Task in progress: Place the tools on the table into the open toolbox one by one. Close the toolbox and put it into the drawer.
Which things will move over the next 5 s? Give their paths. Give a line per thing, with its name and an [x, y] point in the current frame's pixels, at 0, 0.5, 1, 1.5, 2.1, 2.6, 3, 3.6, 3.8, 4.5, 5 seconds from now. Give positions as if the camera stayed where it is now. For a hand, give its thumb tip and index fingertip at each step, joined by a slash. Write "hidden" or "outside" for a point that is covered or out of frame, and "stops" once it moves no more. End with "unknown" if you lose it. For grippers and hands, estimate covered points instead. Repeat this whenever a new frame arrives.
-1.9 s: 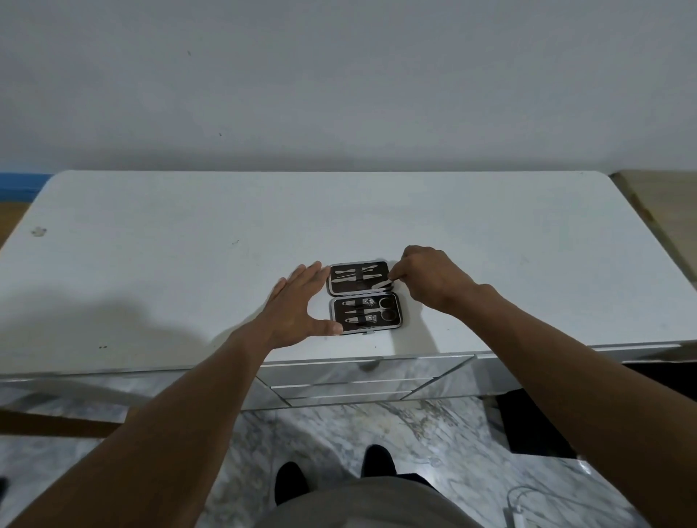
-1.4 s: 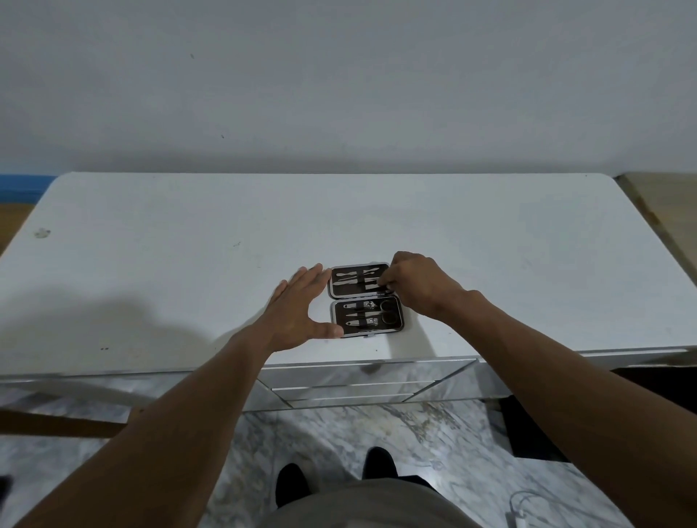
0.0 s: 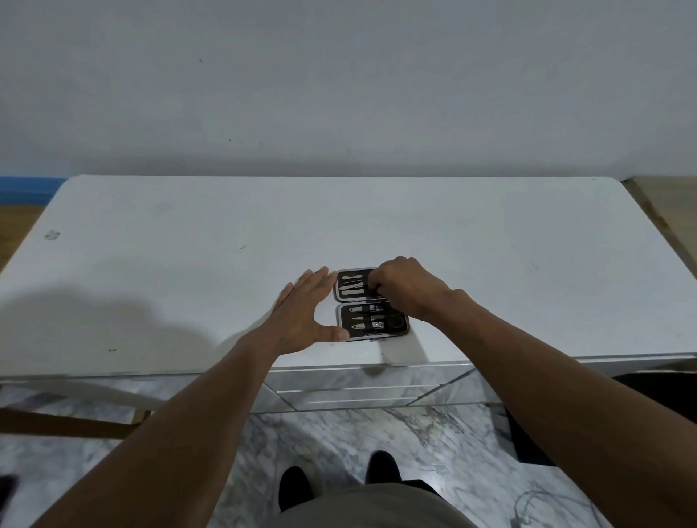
brown checkered manicure case: [370, 304] [370, 304] [370, 304] [370, 304] [368, 302] [363, 291] [362, 290] [364, 299] [363, 303] stops
left hand: [349, 332]/[334, 268] [350, 332]/[335, 269] [350, 332]/[335, 267] [351, 334]/[340, 266] [328, 294]/[327, 291] [335, 298]/[332, 272] [334, 298]/[329, 275] [337, 285]/[334, 287] [337, 282]/[336, 291] [341, 317]/[333, 303] [337, 315]/[333, 288]
right hand: [391, 285]/[375, 289] [389, 284]/[373, 284] [393, 288]/[378, 287] [413, 285]/[400, 279] [403, 306]/[412, 298] [400, 298]/[397, 288] [398, 297]/[396, 275] [397, 265]/[390, 275] [396, 276]/[389, 284] [388, 321]/[392, 303] [387, 308]/[388, 289]

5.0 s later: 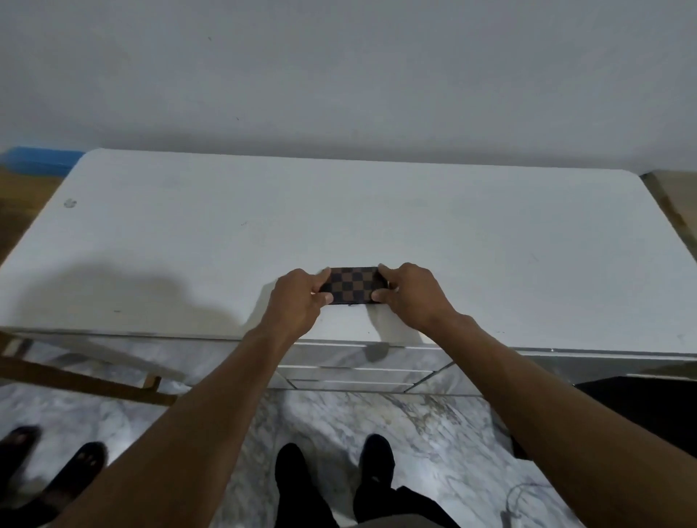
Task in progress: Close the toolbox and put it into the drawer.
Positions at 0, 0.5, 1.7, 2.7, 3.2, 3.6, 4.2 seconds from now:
white drawer: [362, 357] [362, 357] [354, 362] [356, 436] [356, 509] [355, 511] [349, 510]
left hand: [328, 293]/[326, 266] [327, 296]/[325, 269] [299, 419]/[317, 373] [297, 507]/[299, 437] outside/[288, 511] outside/[285, 521] [286, 522]/[294, 469]
right hand: [376, 289]/[380, 271] [380, 291]/[380, 271] [375, 392]/[378, 355] [394, 508]/[395, 435] outside/[404, 503] outside/[405, 500] [392, 520]/[395, 484]

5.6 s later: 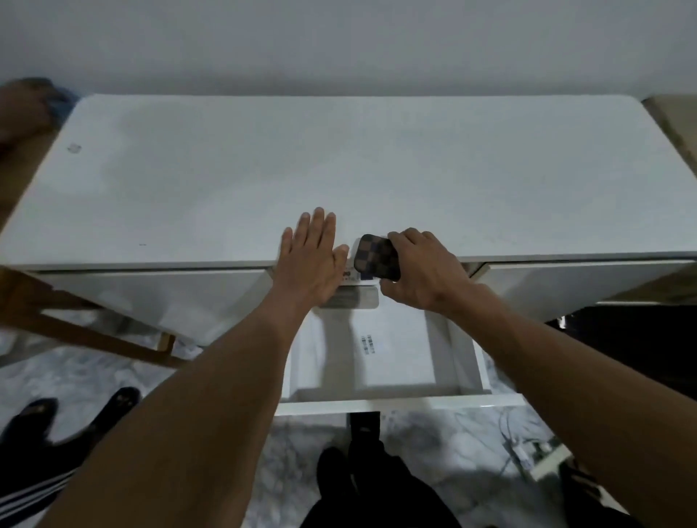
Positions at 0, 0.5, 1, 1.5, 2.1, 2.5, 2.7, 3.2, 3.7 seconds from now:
brown checkered manicure case: [381, 257] [375, 336] [366, 328] [375, 329] [375, 329] [375, 329] [375, 329] [375, 329] hidden
white drawer: [392, 406] [392, 406] [392, 406] [392, 406] [392, 406] [387, 410] [386, 385] [379, 309] [376, 286]
left hand: [340, 244]/[328, 213] [340, 247]/[327, 217] [340, 249]/[326, 220] [340, 250]/[328, 220] [365, 447]/[349, 396] [352, 485]/[342, 416] [347, 462]/[342, 391] [348, 351]/[343, 296] [343, 320]/[341, 263]
right hand: [382, 281]/[392, 252] [382, 357]/[380, 319] [379, 344]/[371, 311] [387, 337]/[389, 309] [421, 416]/[425, 384] [423, 450]/[427, 387] [419, 427]/[424, 364] [410, 348]/[417, 291] [404, 318]/[413, 264]

